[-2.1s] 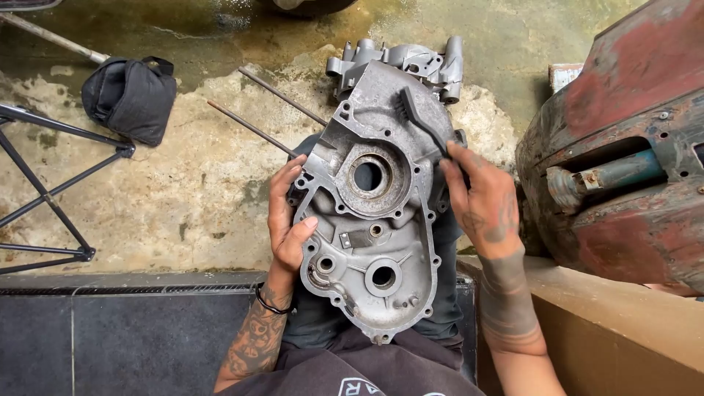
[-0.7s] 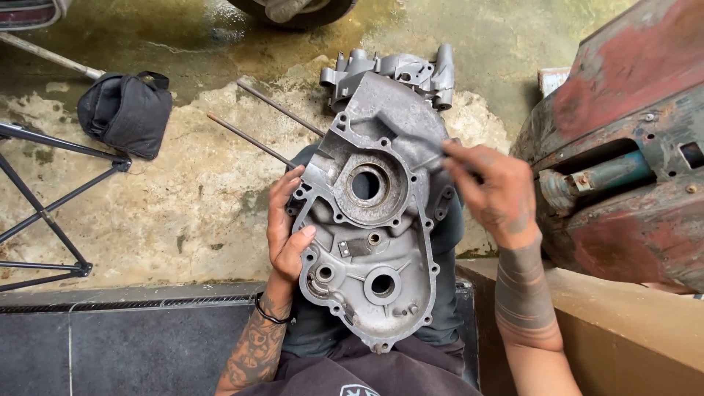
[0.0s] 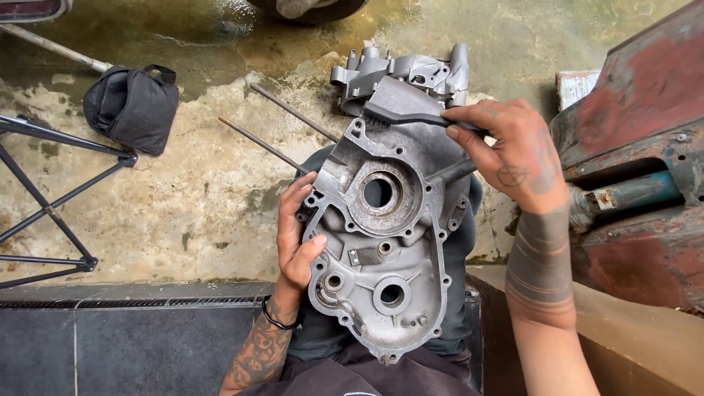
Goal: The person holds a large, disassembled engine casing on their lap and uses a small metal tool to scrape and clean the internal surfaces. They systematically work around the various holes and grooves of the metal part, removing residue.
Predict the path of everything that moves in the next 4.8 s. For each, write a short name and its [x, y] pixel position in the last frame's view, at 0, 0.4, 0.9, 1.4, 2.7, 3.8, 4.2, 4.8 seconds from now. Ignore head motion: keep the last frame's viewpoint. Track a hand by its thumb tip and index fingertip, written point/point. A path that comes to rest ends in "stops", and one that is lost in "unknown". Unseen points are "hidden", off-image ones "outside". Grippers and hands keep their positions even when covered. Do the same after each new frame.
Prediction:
small dark wire brush: [429, 119] [443, 95] [460, 103] [481, 127] [491, 193] [511, 216] [514, 218] [516, 219]
left hand: [322, 237]/[310, 184] [321, 235]/[312, 186] [322, 231]/[313, 182] [322, 229]/[313, 180] [441, 93]/[438, 61] [461, 97]/[415, 111] stops
right hand: [447, 125]/[439, 116] [455, 94]/[464, 90] [469, 106]/[484, 98] [489, 125]/[501, 122] [497, 197]/[508, 193] [508, 223]/[523, 215] [517, 223]/[535, 213] [521, 222]/[535, 219]

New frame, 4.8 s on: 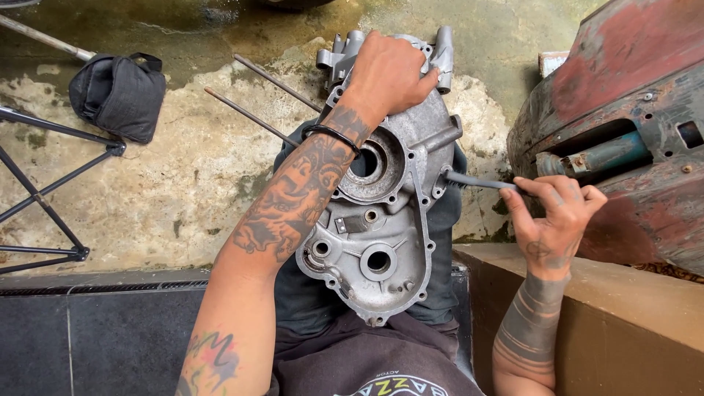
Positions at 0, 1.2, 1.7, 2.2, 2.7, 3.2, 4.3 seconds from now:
small dark wire brush: [497, 185] [461, 210] [433, 232] [418, 226] [414, 205] [416, 184] [413, 211]
left hand: [441, 68]/[401, 83] [437, 69]/[401, 83] [438, 68]/[402, 84] [436, 70]/[403, 82] [438, 69]/[406, 78] [439, 66]/[410, 70] [434, 68]/[404, 74]
right hand: [502, 187]/[515, 183] [473, 234]/[470, 211] [442, 266]/[441, 241] [415, 263]/[421, 227] [411, 243]/[418, 207] [409, 220]/[416, 183] [404, 255]/[413, 220]

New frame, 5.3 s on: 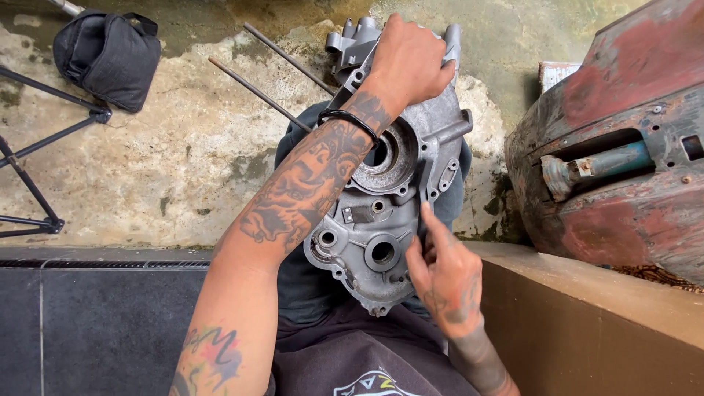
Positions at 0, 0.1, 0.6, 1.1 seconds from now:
small dark wire brush: [424, 204] [426, 192] [430, 182] [413, 229]
left hand: [454, 60]/[417, 73] [456, 59]/[419, 70] [457, 59]/[424, 64] [459, 62]/[427, 57]
right hand: [414, 240]/[425, 208] [416, 226]/[427, 193] [417, 217]/[431, 185] [405, 265]/[414, 229]

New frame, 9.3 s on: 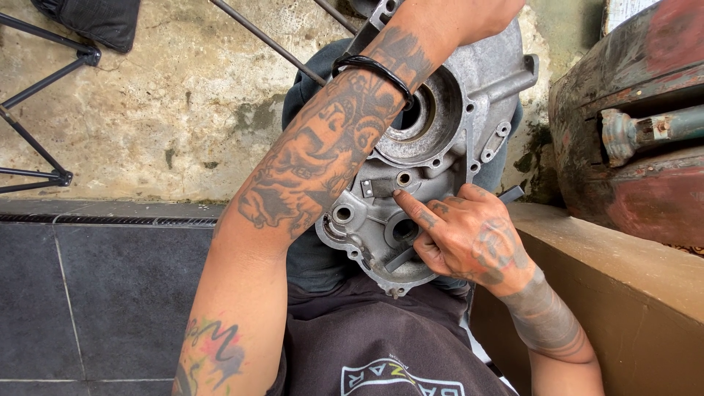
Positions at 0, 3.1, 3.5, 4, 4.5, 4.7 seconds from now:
small dark wire brush: [451, 231] [497, 219] [475, 211] [465, 207] [440, 213] [452, 203]
right hand: [434, 225]/[398, 195] [471, 217]/[489, 207] [440, 209]/[449, 208] [437, 210]/[439, 204] [409, 209]/[414, 206] [417, 193]/[419, 195]

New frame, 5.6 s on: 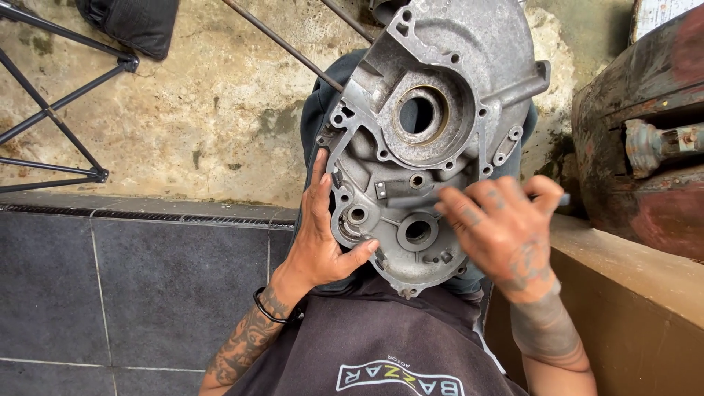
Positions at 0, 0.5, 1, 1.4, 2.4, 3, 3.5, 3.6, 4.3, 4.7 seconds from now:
small dark wire brush: [473, 200] [491, 202] [502, 198] [491, 209] [453, 213] [477, 232] [450, 252] [458, 245] [436, 270] [465, 244]
right hand: [435, 193]/[446, 190] [463, 195]/[465, 194] [471, 192]/[481, 188] [462, 205]/[474, 202] [453, 219]/[456, 223] [465, 227]/[471, 221] [439, 245]/[451, 221] [456, 227]/[460, 215] [434, 252]/[430, 248] [463, 228]/[471, 202]

